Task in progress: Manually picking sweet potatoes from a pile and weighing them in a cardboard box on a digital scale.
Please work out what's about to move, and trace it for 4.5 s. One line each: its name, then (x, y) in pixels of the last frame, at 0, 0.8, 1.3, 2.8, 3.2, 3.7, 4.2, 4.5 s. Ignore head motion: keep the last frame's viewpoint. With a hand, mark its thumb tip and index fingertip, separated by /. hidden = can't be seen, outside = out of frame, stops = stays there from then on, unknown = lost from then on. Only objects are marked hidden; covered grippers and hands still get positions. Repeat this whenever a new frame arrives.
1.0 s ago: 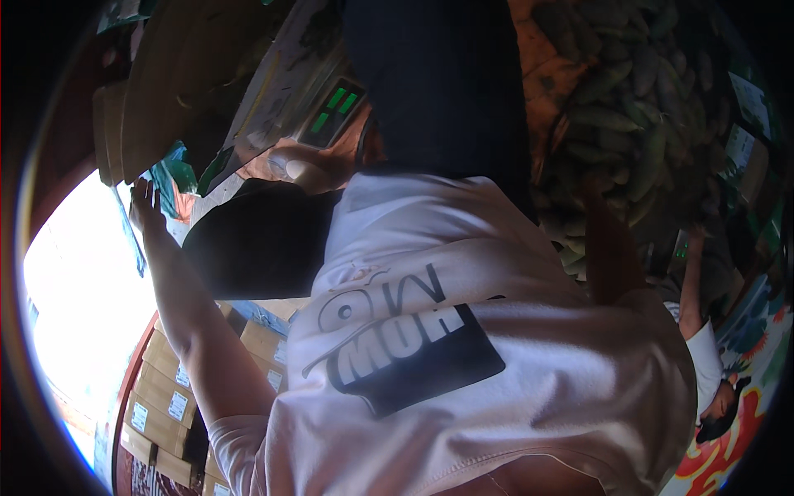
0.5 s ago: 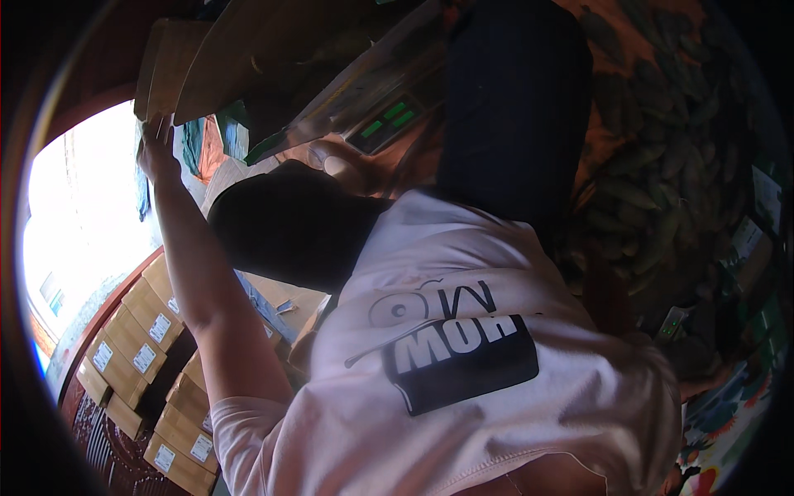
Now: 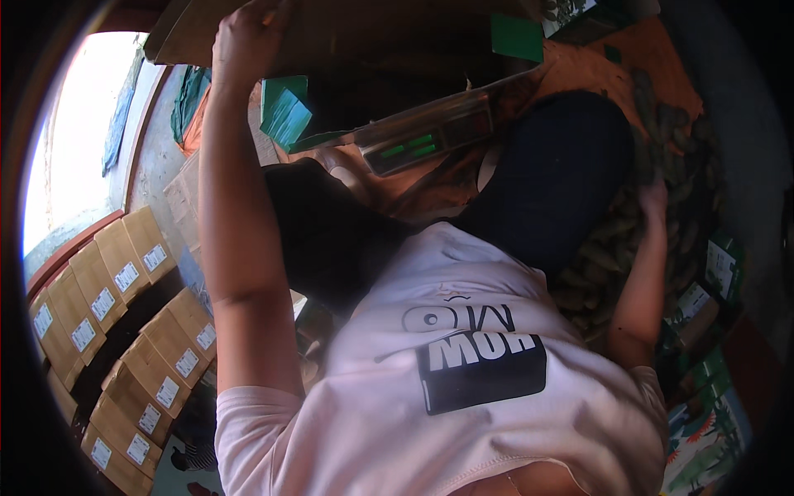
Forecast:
open green cardboard box of sweet potatoes: (395, 74) (402, 65) (391, 88) (416, 45) (363, 34) (196, 200) (245, 327) (224, 323)
left hand: (284, 8)/outside (313, 14)/(314, 6) outside (293, 35)/(301, 24) (229, 48)/(239, 38) (152, 247)/(149, 238) (192, 344)/(192, 337) (172, 329)/(159, 316)
right hand: (636, 177)/(650, 164) (490, 35)/(466, 0) (651, 124)/(653, 113) (511, 89)/(511, 87) (466, 31)/(465, 31) (247, 177)/(252, 174) (294, 335)/(293, 333) (241, 305)/(234, 303)

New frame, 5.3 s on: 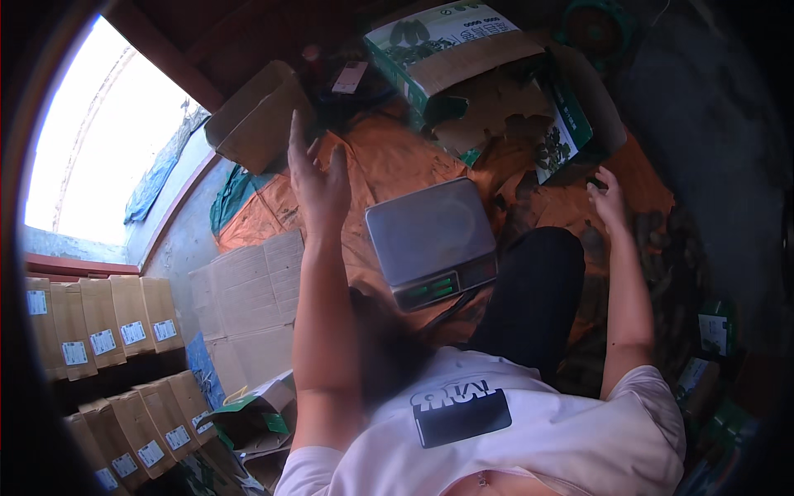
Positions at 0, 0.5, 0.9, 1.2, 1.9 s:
empty green and white radish-print box: (574, 124) (573, 120) (574, 126) (577, 140) (614, 195)
left hand: (333, 146)/(294, 112) (354, 145)/(325, 104) (347, 139)/(321, 100) (339, 134)/(313, 99) (345, 126)/(339, 103)
right hand: (589, 183)/(599, 164) (564, 155)/(569, 151) (568, 160)/(570, 166) (589, 166)/(590, 170) (661, 212)/(667, 213)

